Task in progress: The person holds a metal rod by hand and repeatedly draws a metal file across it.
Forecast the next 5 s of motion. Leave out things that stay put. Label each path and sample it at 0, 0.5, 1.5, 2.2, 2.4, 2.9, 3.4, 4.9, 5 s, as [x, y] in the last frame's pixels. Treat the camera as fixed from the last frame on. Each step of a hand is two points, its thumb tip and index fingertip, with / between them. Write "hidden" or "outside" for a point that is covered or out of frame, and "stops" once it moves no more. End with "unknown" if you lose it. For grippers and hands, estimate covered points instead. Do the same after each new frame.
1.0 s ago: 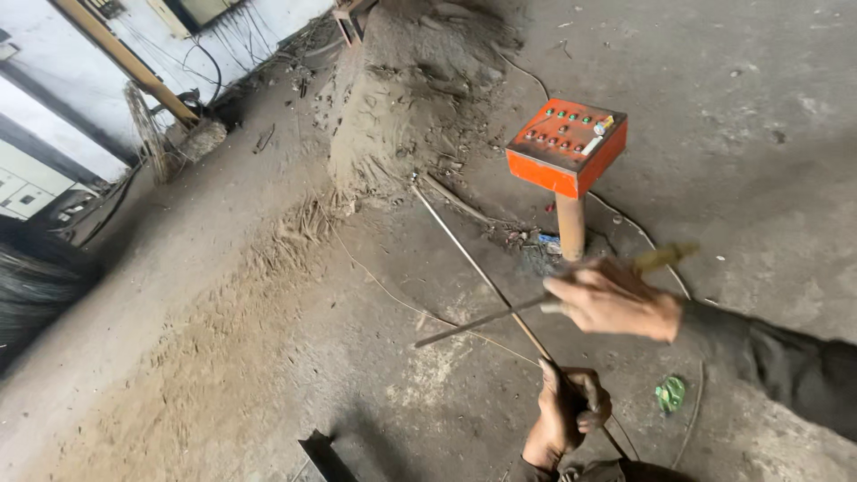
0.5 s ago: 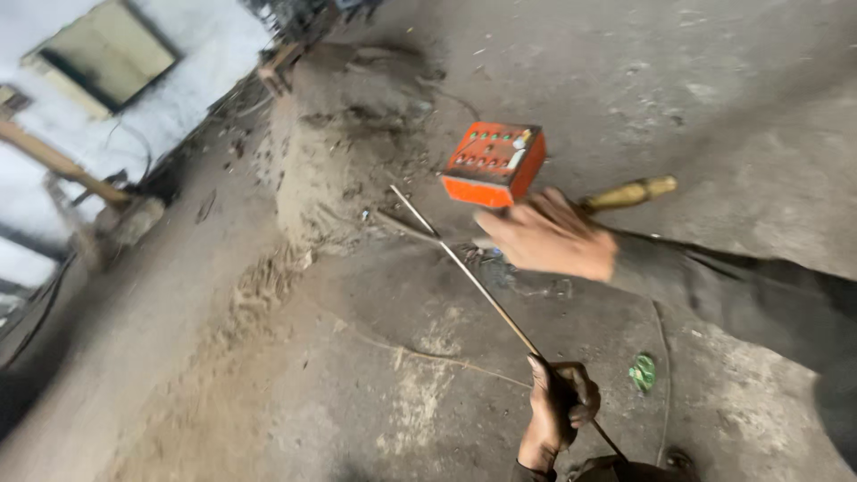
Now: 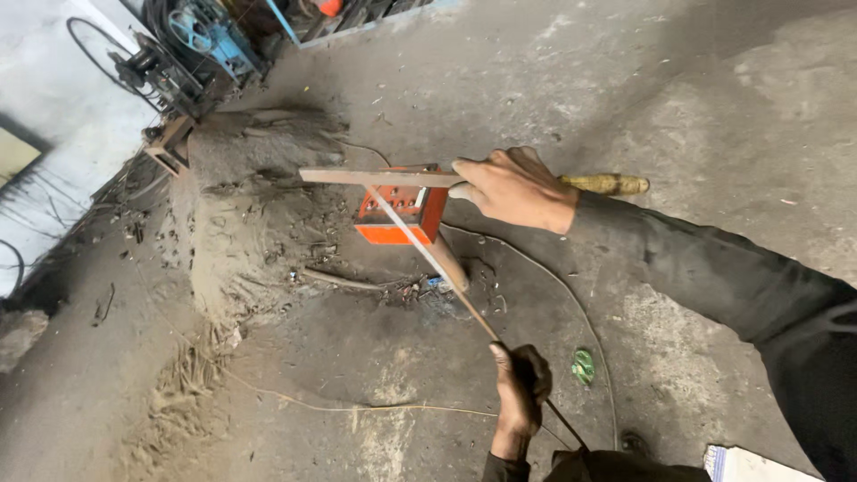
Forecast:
thin metal rod: [471, 311] [452, 256] [493, 218] [588, 235] [580, 240] [505, 283] [460, 323] [358, 479] outside
flat metal file with wooden handle: [469, 181] [557, 215] [513, 168] [605, 121] [638, 217] [453, 224] [373, 216] [383, 462] [267, 445]
left hand: [491, 344]/[535, 376] [490, 307]/[532, 334] [515, 262]/[549, 293] [609, 302]/[620, 351] [589, 303]/[610, 355] [528, 346]/[566, 398] [489, 368]/[534, 417] outside outside
right hand: [466, 189]/[469, 178] [572, 201]/[576, 193] [559, 193]/[540, 157] [638, 165]/[619, 128] [656, 260]/[643, 226] [492, 239]/[465, 223] [432, 248]/[402, 228] [412, 454]/[386, 462] [327, 422]/[294, 426]

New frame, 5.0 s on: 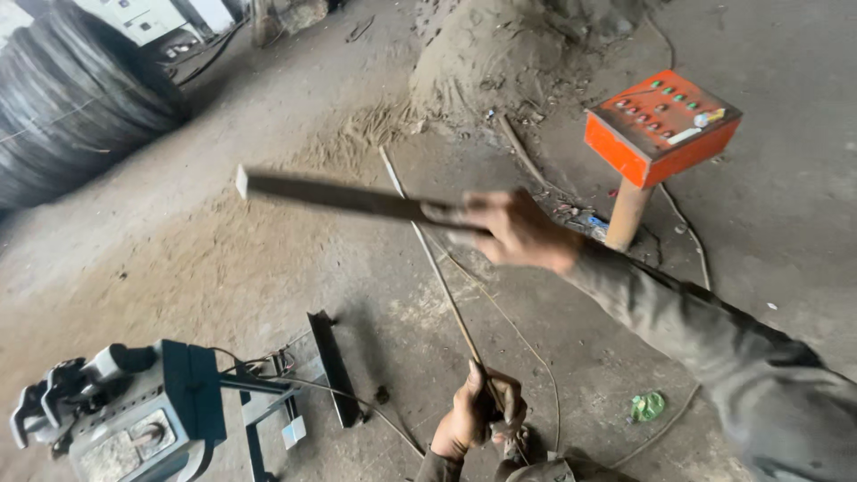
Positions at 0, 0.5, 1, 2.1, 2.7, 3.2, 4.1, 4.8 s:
thin metal rod: [453, 305] [430, 345] outside outside outside outside outside outside
flat metal file with wooden handle: [415, 212] [365, 235] [184, 475] outside outside outside outside hidden
left hand: [468, 357]/[502, 419] [451, 408]/[501, 462] outside outside outside outside outside outside
right hand: [459, 237]/[440, 217] [420, 262]/[397, 243] [248, 462]/[209, 473] outside outside outside outside unknown

